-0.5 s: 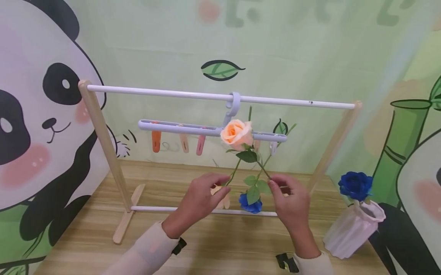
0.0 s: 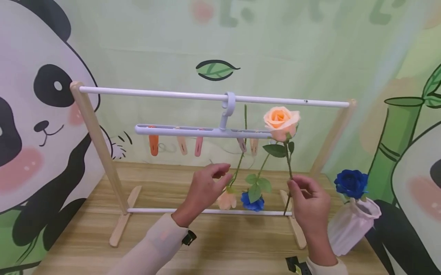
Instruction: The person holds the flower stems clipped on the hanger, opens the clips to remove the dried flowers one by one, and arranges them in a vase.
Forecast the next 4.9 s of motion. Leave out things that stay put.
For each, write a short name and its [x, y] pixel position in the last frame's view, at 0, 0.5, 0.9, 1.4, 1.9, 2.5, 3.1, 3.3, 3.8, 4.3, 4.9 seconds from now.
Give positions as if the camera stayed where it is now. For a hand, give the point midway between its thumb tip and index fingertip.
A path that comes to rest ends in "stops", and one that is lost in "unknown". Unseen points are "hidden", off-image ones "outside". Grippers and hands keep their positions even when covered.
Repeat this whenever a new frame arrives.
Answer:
peach rose with dark leaves: [286, 145] [316, 142] [346, 139] [383, 136] [410, 136] [405, 142] [391, 151] [393, 153] [380, 150] [368, 180] [368, 180]
peach rose with light green stem: [234, 177] [234, 177] [234, 177] [234, 177] [234, 177] [228, 178] [227, 173] [226, 174] [225, 176] [224, 178] [221, 179]
left hand: [229, 168] [229, 162] [231, 162] [235, 159] [235, 160] [237, 160] [237, 160] [238, 159] [236, 160] [236, 162] [236, 163]
right hand: [281, 176] [303, 175] [324, 173] [352, 171] [373, 171] [373, 172] [366, 183] [364, 183] [365, 189] [363, 186] [335, 177]

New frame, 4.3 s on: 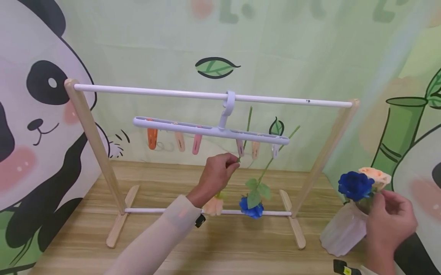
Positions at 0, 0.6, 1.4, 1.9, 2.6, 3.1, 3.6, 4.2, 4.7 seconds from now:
peach rose with light green stem: [226, 183] [224, 185] [224, 187] [223, 191] [222, 192] stops
right hand: [365, 187] [336, 178] [284, 171] [256, 162] [241, 155] [236, 149] stops

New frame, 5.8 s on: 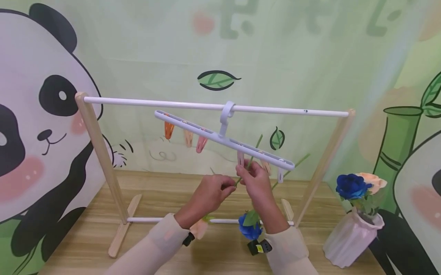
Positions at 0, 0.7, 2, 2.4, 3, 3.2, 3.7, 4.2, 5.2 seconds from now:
peach rose with light green stem: [218, 202] [214, 198] [192, 209] [185, 210] [177, 209] [177, 209] [180, 207] [184, 203] [222, 171]
left hand: [233, 185] [226, 189] [210, 200] [211, 203] [214, 206] [215, 205] [221, 203] [224, 201] [241, 216]
right hand: [234, 161] [234, 169] [237, 192] [230, 197] [222, 203] [223, 205] [225, 204] [227, 203] [249, 194]

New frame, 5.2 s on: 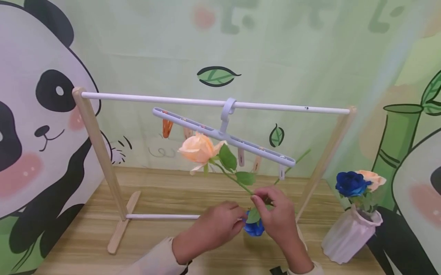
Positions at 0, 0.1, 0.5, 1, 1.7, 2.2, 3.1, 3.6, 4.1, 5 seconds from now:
peach rose with light green stem: [222, 168] [228, 163] [260, 156] [296, 147] [354, 150] [403, 147] [423, 160] [410, 170] [402, 180] [381, 206]
blue rose with light green stem: [256, 215] [256, 215] [256, 215] [256, 215] [262, 206] [264, 207] [259, 211] [255, 214] [251, 216] [250, 218]
left hand: [240, 213] [243, 209] [249, 200] [257, 187] [268, 181] [269, 180] [269, 186] [267, 188] stops
right hand: [249, 192] [252, 190] [266, 186] [284, 182] [321, 179] [347, 178] [366, 183] [359, 191] unknown

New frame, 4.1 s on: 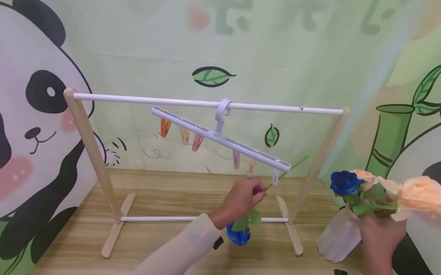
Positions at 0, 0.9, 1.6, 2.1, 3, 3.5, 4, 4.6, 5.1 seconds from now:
peach rose with light green stem: [395, 180] [376, 206] stops
blue rose with light green stem: [247, 218] [247, 218] [246, 218] [244, 219] [243, 223] [237, 224] [233, 226] [222, 226] [209, 213]
left hand: [260, 189] [261, 189] [260, 189] [261, 190] [260, 194] [256, 199] [252, 201] [242, 202] [237, 199]

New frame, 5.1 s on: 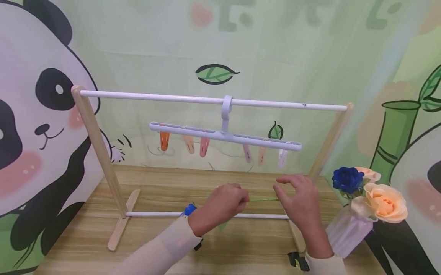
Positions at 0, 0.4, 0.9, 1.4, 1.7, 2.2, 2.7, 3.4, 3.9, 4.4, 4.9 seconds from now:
blue rose with light green stem: [212, 209] [208, 201] [209, 200] [210, 201] [212, 198] [220, 191] [236, 181] [302, 165] [358, 168] [427, 171] outside
left hand: [239, 196] [241, 194] [242, 194] [244, 197] [247, 195] [253, 192] [261, 200] [267, 201] [280, 203] [291, 208] [312, 215]
right hand: [269, 180] [254, 190] [246, 195] [247, 198] [250, 196] [257, 190] [269, 187] [303, 185] [333, 188] [377, 189] [398, 185]

